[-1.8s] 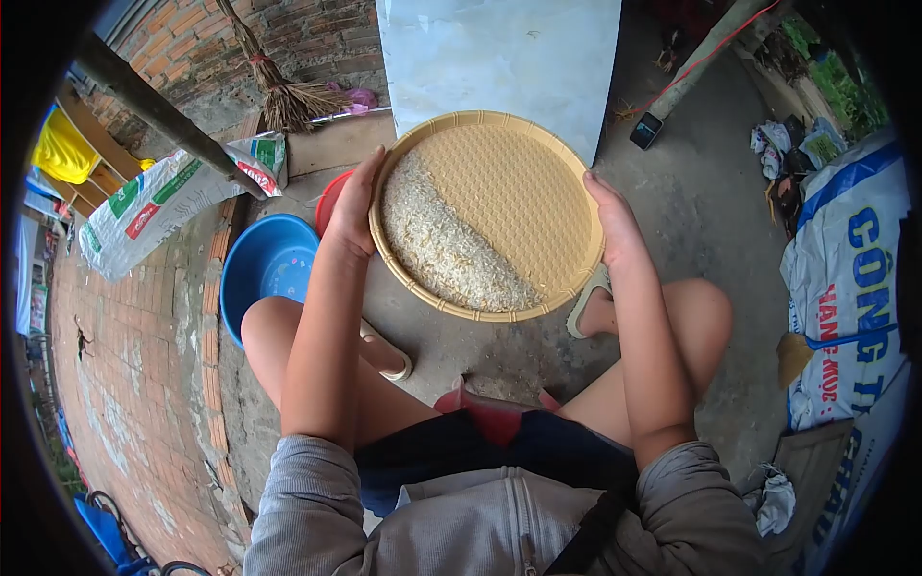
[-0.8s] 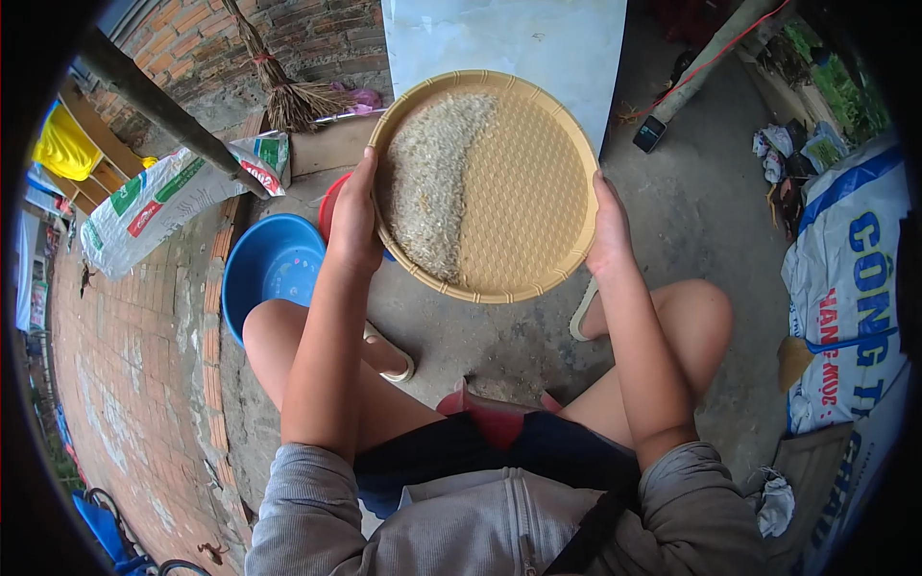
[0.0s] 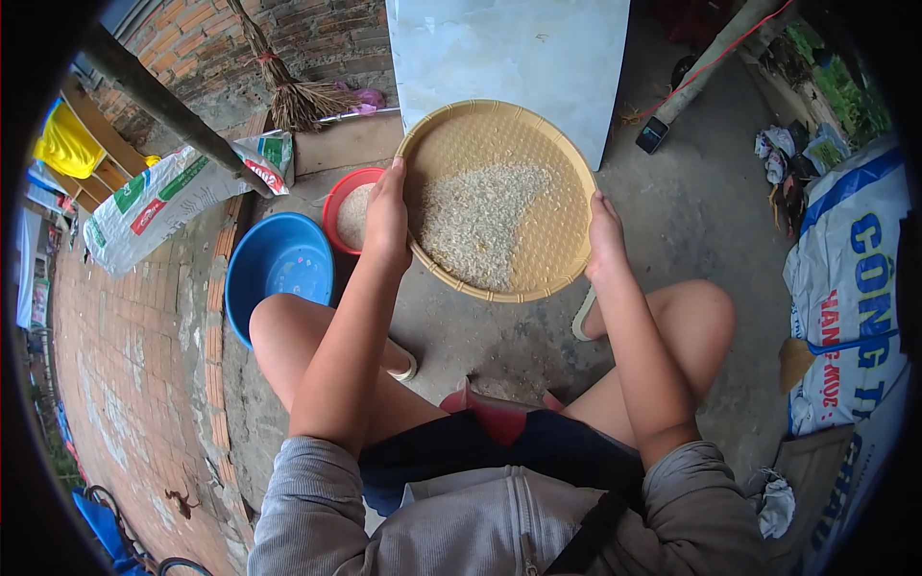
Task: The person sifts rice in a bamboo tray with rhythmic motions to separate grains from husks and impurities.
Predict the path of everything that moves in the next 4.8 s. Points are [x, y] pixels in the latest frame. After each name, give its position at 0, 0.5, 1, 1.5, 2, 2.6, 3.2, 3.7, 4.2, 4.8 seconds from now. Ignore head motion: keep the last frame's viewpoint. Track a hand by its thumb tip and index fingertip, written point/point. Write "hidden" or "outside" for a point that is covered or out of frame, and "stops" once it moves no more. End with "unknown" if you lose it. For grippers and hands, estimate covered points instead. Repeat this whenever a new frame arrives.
round bamboo tray with rice: [497, 200] [494, 192] [499, 185] [503, 191] [509, 175] [500, 201] [504, 156] [508, 156] [483, 196] [504, 191]
left hand: [396, 162]/[417, 161] [390, 159]/[411, 157] [387, 157]/[409, 148] [396, 166]/[420, 160] [395, 160]/[427, 150] [407, 178]/[433, 167] [390, 158]/[425, 147] [403, 171]/[421, 163] [357, 134]/[382, 116] [394, 174]/[399, 155]
right hand: [599, 190]/[581, 187] [601, 190]/[583, 185] [612, 187]/[592, 181] [617, 180]/[596, 174] [633, 178]/[610, 167] [600, 193]/[572, 189] [585, 190]/[573, 175] [651, 166]/[601, 144] [619, 153]/[579, 143] [604, 148]/[579, 143]

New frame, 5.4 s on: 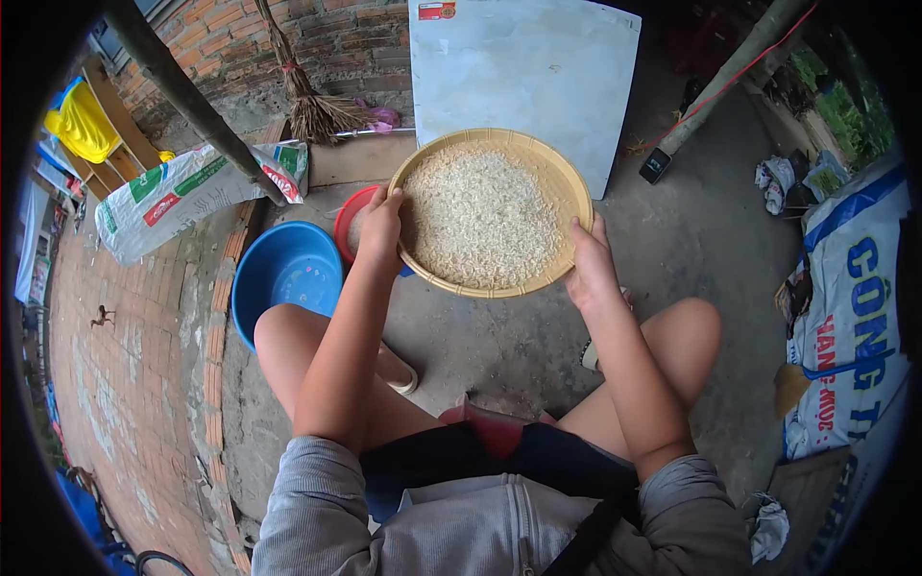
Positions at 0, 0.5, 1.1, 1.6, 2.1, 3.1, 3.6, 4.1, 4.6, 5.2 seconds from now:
round bamboo tray with rice: [491, 212] [517, 206] [478, 200] [501, 200] [521, 198] [487, 212] [493, 218] [505, 218] [519, 220] [509, 210]
left hand: [405, 193]/[415, 181] [433, 205]/[420, 184] [393, 182]/[395, 174] [402, 191]/[404, 189] [423, 179]/[427, 193] [406, 180]/[400, 174] [426, 196]/[404, 187] [446, 204]/[419, 190] [463, 218]/[436, 197] [450, 201]/[426, 197]
right hand: [579, 216]/[574, 203] [605, 196]/[594, 191] [564, 218]/[568, 208] [592, 201]/[585, 193] [612, 198]/[604, 195] [571, 221]/[579, 209] [554, 236]/[575, 221] [564, 229]/[583, 220] [586, 217]/[599, 213] [572, 213]/[594, 199]

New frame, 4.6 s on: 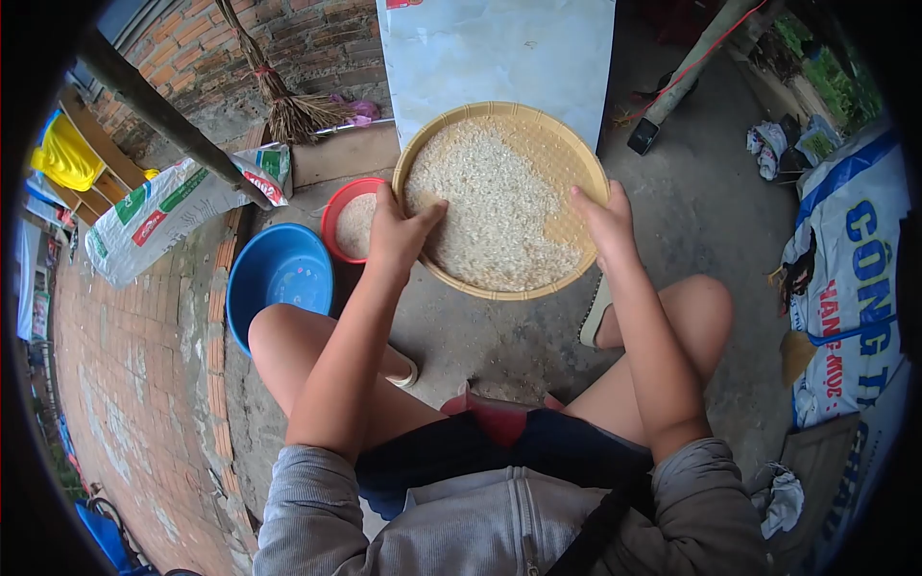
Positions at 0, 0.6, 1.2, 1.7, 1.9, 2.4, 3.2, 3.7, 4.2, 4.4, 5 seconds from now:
round bamboo tray with rice: [500, 200] [489, 190] [468, 192] [489, 193] [469, 189] [470, 192] [461, 186] [463, 186] [485, 186] [485, 179] [479, 178]
left hand: [441, 203]/[412, 184] [425, 187]/[402, 185] [373, 181]/[379, 183] [398, 195]/[402, 191] [373, 173]/[387, 177] [381, 174]/[394, 178] [378, 187]/[391, 189] [374, 180]/[391, 183] [394, 194]/[406, 194] [399, 195]/[410, 198] [401, 183]/[404, 188]
right hand: [571, 191]/[584, 186] [555, 188]/[577, 172] [541, 196]/[562, 176] [567, 175]/[576, 168] [554, 194]/[565, 185] [559, 201]/[568, 192] [551, 179]/[560, 173] [563, 186]/[567, 178] [581, 179]/[579, 171] [581, 175]/[581, 172] [565, 183]/[574, 170]

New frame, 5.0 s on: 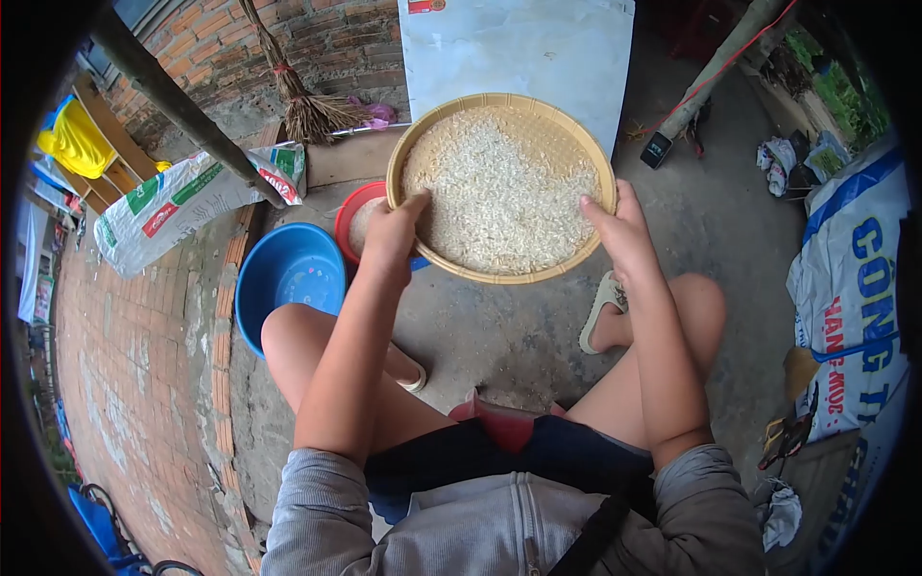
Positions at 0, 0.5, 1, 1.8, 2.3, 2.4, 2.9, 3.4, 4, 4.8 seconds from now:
round bamboo tray with rice: [501, 187] [516, 191] [517, 190] [524, 188] [508, 180] [497, 181] [502, 172] [503, 188] [488, 213] [491, 209]
left hand: [424, 188]/[426, 193] [451, 211]/[449, 221] [446, 205]/[451, 216] [457, 202]/[461, 223] [430, 188]/[439, 204] [411, 177]/[425, 190] [436, 195]/[450, 206] [345, 155]/[386, 154] [390, 175]/[403, 176] [401, 181]/[408, 166]
right hand: [585, 195]/[594, 183] [594, 184]/[598, 178] [597, 184]/[600, 179] [606, 190]/[606, 185] [591, 201]/[601, 195] [585, 199]/[593, 194] [561, 201]/[564, 186] [608, 194]/[589, 171] [583, 195]/[573, 190] [583, 209]/[577, 200]

